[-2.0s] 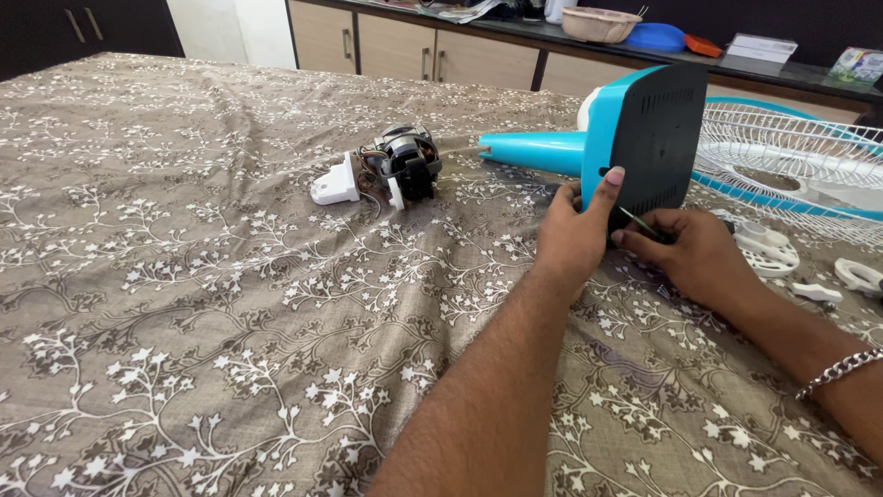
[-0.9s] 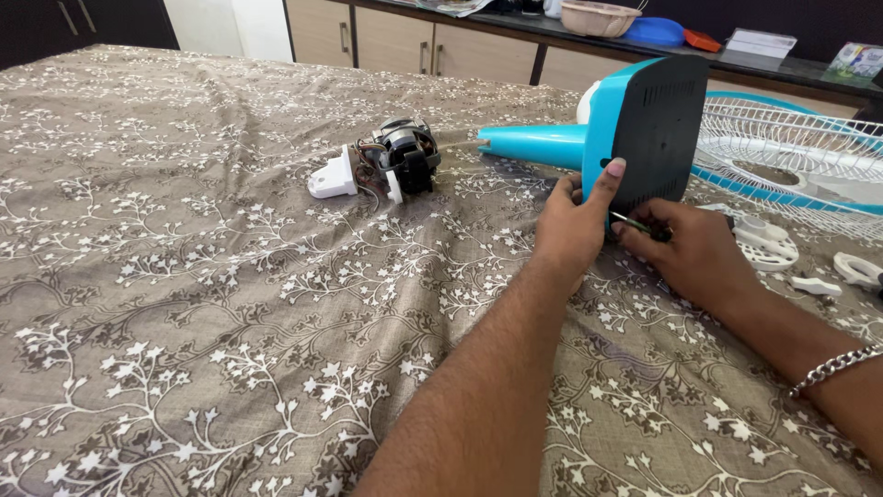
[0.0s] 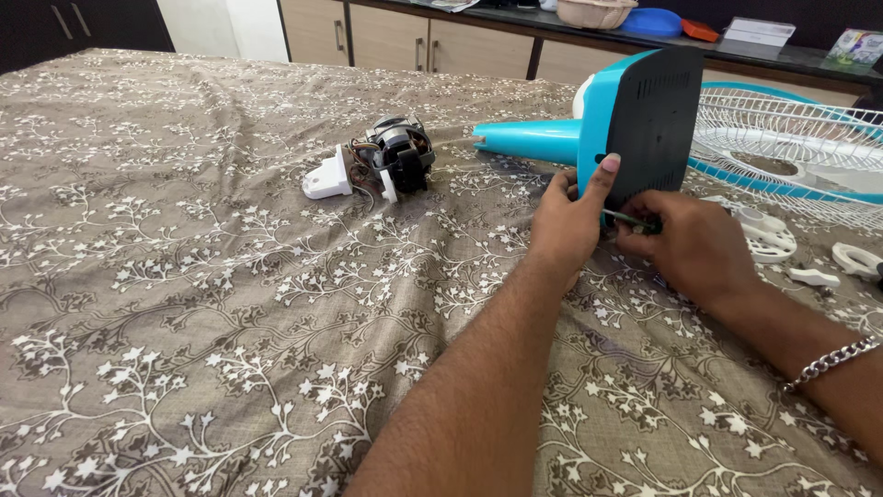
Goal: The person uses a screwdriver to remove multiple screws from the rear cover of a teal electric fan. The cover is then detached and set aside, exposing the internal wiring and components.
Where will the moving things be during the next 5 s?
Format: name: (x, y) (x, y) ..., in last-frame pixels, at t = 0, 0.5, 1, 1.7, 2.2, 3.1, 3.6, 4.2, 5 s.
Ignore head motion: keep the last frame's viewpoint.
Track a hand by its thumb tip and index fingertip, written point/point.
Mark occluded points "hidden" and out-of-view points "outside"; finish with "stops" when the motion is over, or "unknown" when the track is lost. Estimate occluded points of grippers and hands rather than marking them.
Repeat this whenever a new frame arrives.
green-handled screwdriver: (637, 221) (647, 217) (640, 214) (645, 210) (644, 214) (655, 213) (677, 244) (715, 253) (720, 222)
left hand: (611, 161)/(588, 175) (611, 162)/(589, 175) (611, 162)/(587, 176) (611, 160)/(585, 175) (612, 161)/(587, 175) (617, 160)/(592, 176) (616, 161)/(594, 176) (617, 160)/(592, 176) (615, 180)/(563, 160)
right hand: (617, 239)/(631, 215) (627, 225)/(632, 218) (622, 232)/(629, 218) (624, 219)/(631, 213) (623, 233)/(632, 214) (640, 230)/(643, 216) (657, 271)/(653, 258) (695, 286)/(701, 278) (699, 232)/(706, 230)

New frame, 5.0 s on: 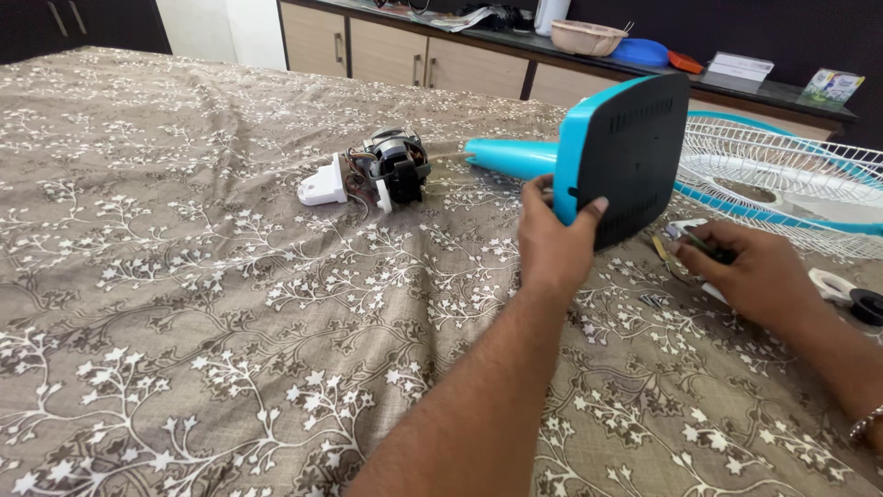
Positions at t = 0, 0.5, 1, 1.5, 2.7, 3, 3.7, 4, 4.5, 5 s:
teal fan base: (568, 159) (450, 133) (469, 136) (473, 138) hidden hidden (491, 123) (588, 166) stops
black vented cover: (631, 163) (546, 154) (559, 153) (567, 157) (582, 167) (585, 169) (595, 169) (588, 169) (404, 102) (156, 248)
green-handled screwdriver: (702, 246) (693, 247) (693, 254) (691, 257) (710, 206) (699, 207) (704, 204) (711, 202) (725, 203) (712, 238)
left hand: (603, 203)/(553, 181) (479, 175)/(444, 165) (506, 187)/(454, 191) (525, 206)/(460, 171) (496, 175)/(469, 167) (512, 174)/(469, 173) (536, 173)/(472, 169) (527, 181)/(471, 176) (324, 110)/(320, 66) (118, 314)/(128, 251)
right hand: (683, 255)/(690, 253) (670, 258)/(675, 253) (663, 258)/(673, 257) (660, 262)/(672, 261) (654, 225)/(673, 213) (650, 215)/(667, 223) (653, 210)/(671, 221) (665, 206)/(682, 219) (696, 207)/(691, 220) (682, 257)/(676, 251)

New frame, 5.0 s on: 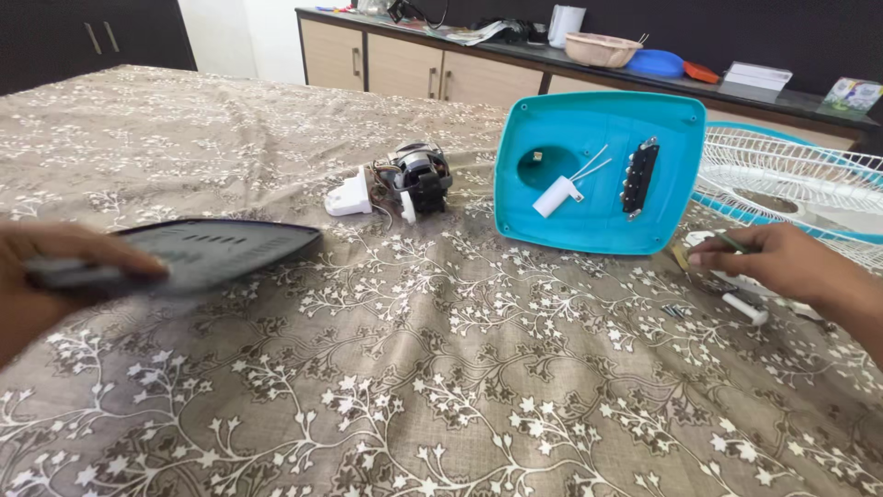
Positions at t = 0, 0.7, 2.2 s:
teal fan base: (597, 174) (597, 174) (581, 166)
black vented cover: (186, 255) (205, 305) (205, 305)
green-handled screwdriver: (731, 243) (745, 246) (679, 196)
left hand: (150, 319)/(159, 258) (375, 211)/(354, 165) (569, 222)/(574, 170)
right hand: (700, 262)/(694, 256) (710, 268)/(721, 267) (695, 193)/(677, 191)

